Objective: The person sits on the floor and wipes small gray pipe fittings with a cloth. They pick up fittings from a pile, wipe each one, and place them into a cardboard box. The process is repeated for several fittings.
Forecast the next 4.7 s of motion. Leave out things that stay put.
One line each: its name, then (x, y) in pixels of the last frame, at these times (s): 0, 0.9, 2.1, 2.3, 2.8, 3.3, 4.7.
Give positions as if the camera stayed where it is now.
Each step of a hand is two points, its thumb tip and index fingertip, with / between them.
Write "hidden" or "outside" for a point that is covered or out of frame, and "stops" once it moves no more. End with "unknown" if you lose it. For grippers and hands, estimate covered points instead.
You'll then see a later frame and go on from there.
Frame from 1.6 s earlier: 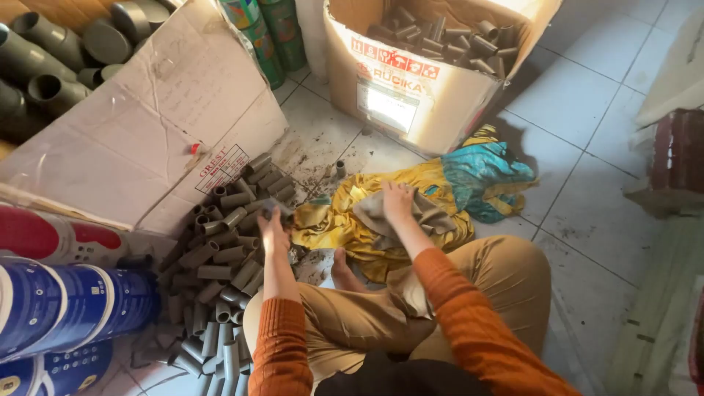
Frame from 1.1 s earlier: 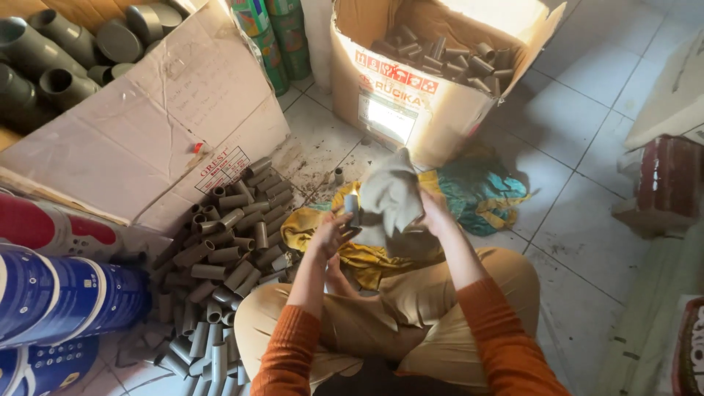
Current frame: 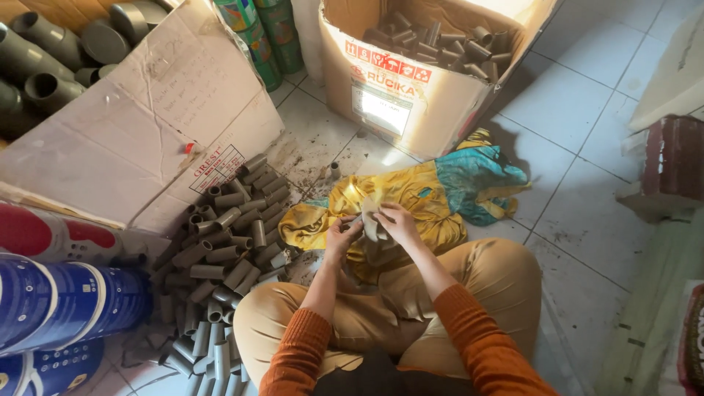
gray-beige wiping cloth: (376, 233) (381, 214) (386, 216) (376, 220) (382, 219) (359, 232) (368, 227)
small gray pipe fitting: (350, 223) (354, 216) (346, 208) (358, 220) (373, 224) (333, 218) (351, 221)
left hand: (362, 221)/(355, 218) (349, 212)/(343, 206) (336, 211)/(333, 202) (354, 210)/(357, 210) (368, 221)/(368, 219) (340, 207)/(340, 210) (369, 231)/(357, 214)
right hand: (373, 216)/(377, 209) (388, 215)/(386, 190) (411, 193)/(399, 188) (371, 208)/(375, 189) (397, 197)/(399, 191) (359, 235)/(358, 228) (358, 222)/(357, 203)

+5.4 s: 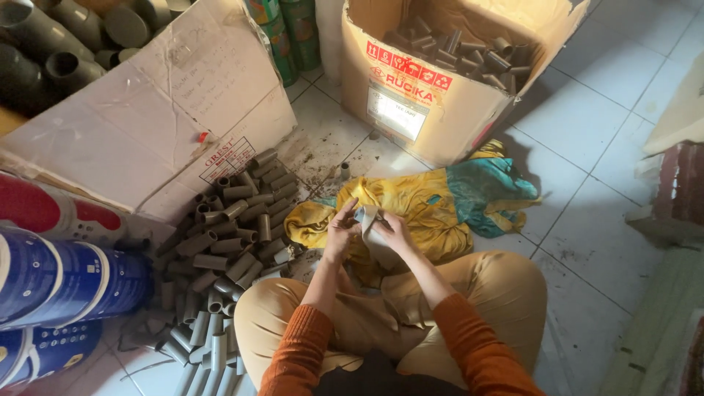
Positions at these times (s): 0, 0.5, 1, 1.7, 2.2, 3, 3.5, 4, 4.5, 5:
gray-beige wiping cloth: (376, 233) (385, 222) (374, 233) (377, 245) (386, 252) (389, 239) (386, 241) (472, 194) stops
yellow and teal cloth: (416, 207) (416, 207) (416, 207) (416, 207) (416, 207) (416, 207) (416, 207) (416, 207) (395, 211) (402, 216)
small gray pipe fitting: hidden hidden hidden hidden hidden hidden hidden (268, 207) (285, 204) (304, 207)
left hand: (370, 225)/(358, 200) (351, 210)/(351, 200) (354, 211)/(351, 210) (357, 211)/(351, 210) (346, 207)/(344, 211) (247, 223)/(242, 219) (257, 232)/(249, 234) (283, 214)/(267, 209) (292, 212)/(277, 210) (314, 215)/(301, 209)
right hand: (368, 222)/(369, 216) (379, 210)/(381, 214) (367, 224)/(373, 209) (363, 234)/(369, 232) (358, 233)/(364, 203) (448, 72)/(443, 53) (409, 238)/(403, 237) (384, 202)/(382, 197) (316, 188)/(317, 182) (332, 193)/(332, 192)

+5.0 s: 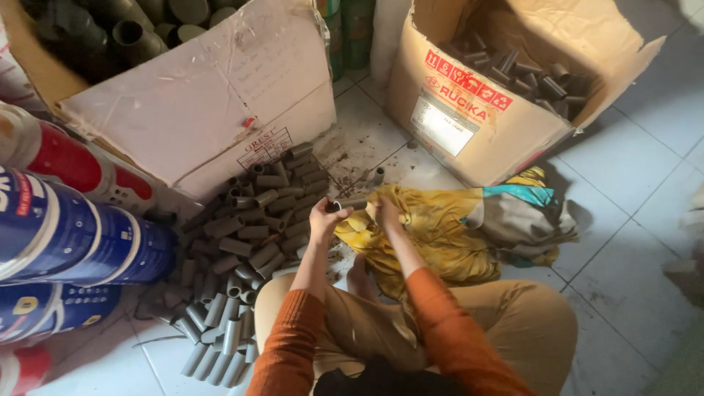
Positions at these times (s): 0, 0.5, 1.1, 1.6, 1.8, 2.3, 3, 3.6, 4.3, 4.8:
small gray pipe fitting: (344, 205) (347, 222) (351, 219) (349, 222) (356, 221) (354, 217) (359, 206) (343, 210) (341, 205) (354, 199)
left hand: (354, 214)/(340, 206) (354, 235)/(347, 226) (353, 228)/(344, 217) (350, 221)/(343, 220) (362, 226)/(344, 222) (359, 231)/(350, 210) (356, 216)/(350, 198) (346, 203)/(325, 204) (343, 201)/(338, 208) (356, 204)/(349, 188)
right hand: (375, 195)/(374, 194) (356, 220)/(356, 217) (358, 218)/(360, 217) (355, 219)/(355, 215) (368, 211)/(365, 216) (374, 210)/(378, 204) (371, 239)/(365, 224) (358, 255)/(355, 234) (366, 198)/(357, 185) (350, 207)/(359, 194)

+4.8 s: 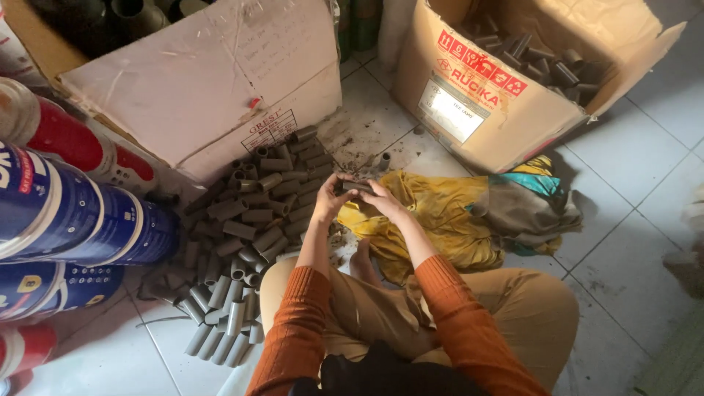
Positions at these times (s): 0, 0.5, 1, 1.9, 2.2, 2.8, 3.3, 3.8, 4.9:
small gray pipe fitting: (357, 187) (346, 192) (381, 202) (424, 227) stops
small gray pipe fitting: hidden hidden hidden (314, 185) (339, 191) (343, 192) (350, 177) (335, 181) (327, 180)
left hand: (359, 192)/(353, 176) (351, 205)/(348, 190) (354, 200)/(348, 183) (322, 183)/(316, 184) (352, 194)/(346, 193) (343, 187)/(340, 194) (346, 182)/(345, 192) (341, 176)/(329, 173) (336, 180)/(318, 172)
right hand: (354, 195)/(362, 182) (372, 198)/(374, 189) (377, 211)/(375, 191) (360, 221)/(363, 213) (354, 185)/(355, 182) (369, 168)/(369, 172) (357, 174)/(366, 174) (350, 197)/(350, 180) (354, 212)/(350, 206)

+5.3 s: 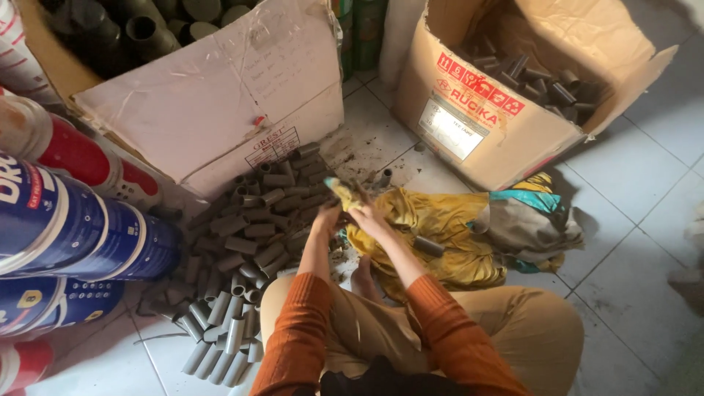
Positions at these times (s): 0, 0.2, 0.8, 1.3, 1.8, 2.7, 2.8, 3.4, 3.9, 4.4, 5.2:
small gray pipe fitting: (333, 206) (343, 202) (330, 203) (313, 188) (374, 218) (435, 229) stops
small gray pipe fitting: hidden hidden hidden hidden hidden (295, 183) (306, 186) (331, 193) (362, 190) (356, 190) (353, 195)
left hand: (348, 200)/(340, 198) (356, 201)/(351, 198) (333, 196)/(321, 203) (328, 194)/(309, 180) (341, 209)/(328, 197) (306, 185)/(298, 185) (317, 182)/(309, 183) (344, 189)/(334, 193) (362, 197)/(353, 200) (356, 195)/(342, 192) (364, 207)/(360, 190)
right hand: (348, 202)/(349, 187) (362, 193)/(363, 190) (362, 228)/(365, 225) (372, 218)/(366, 208) (375, 225)/(373, 204) (349, 210)/(344, 198) (359, 195)/(357, 192) (366, 181)/(371, 175) (360, 178)/(370, 177) (351, 201)/(365, 198) (370, 191)/(372, 185)

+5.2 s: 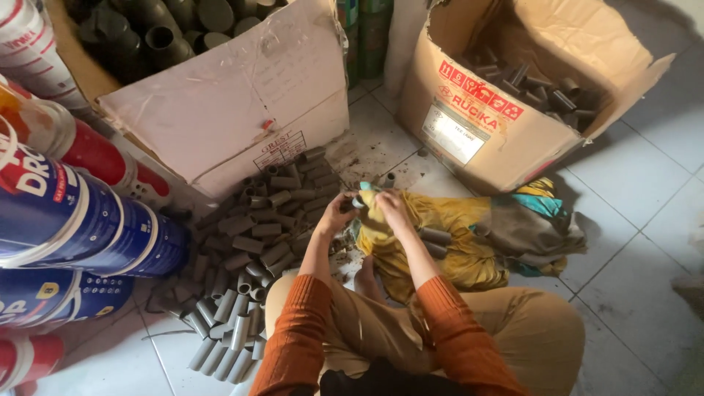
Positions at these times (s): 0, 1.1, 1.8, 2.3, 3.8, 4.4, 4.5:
gray-beige wiping cloth: (532, 229) (532, 229) (532, 229) (532, 229) (460, 236) (460, 245) (458, 245)
yellow and teal cloth: (453, 229) (453, 226) (453, 231) (432, 245) stops
small gray pipe fitting: (354, 202) (336, 197) (357, 206) (320, 199) (411, 225) hidden hidden
left hand: (364, 213)/(361, 197) (346, 203)/(327, 193) (351, 206)/(352, 196) (335, 194)/(315, 192) (400, 219)/(400, 224) (404, 232)/(408, 241) (405, 234)/(409, 242)
right hand: (371, 198)/(373, 193) (363, 212)/(366, 209) (360, 216)/(373, 208) (442, 205)/(452, 204) (477, 225)/(488, 219) (421, 254)/(425, 230) (426, 251)/(420, 239)

